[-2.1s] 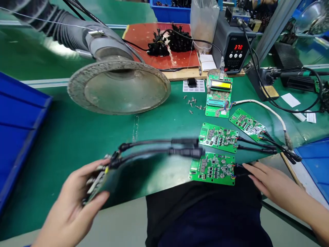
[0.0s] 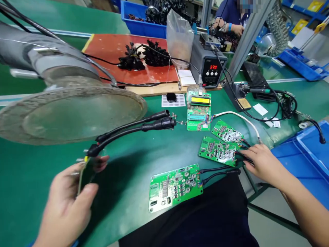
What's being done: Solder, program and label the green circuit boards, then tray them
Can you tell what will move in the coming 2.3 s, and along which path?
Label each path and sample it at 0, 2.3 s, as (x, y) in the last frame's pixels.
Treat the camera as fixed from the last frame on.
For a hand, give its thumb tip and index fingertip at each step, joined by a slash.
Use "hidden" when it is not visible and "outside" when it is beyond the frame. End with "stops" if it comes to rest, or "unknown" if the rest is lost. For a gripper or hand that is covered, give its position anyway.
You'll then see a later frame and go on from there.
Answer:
green circuit board with black cables: (218, 151) (205, 147)
soldering iron: (259, 91) (193, 176)
right hand: (244, 160)/(239, 153) (218, 171)/(217, 166)

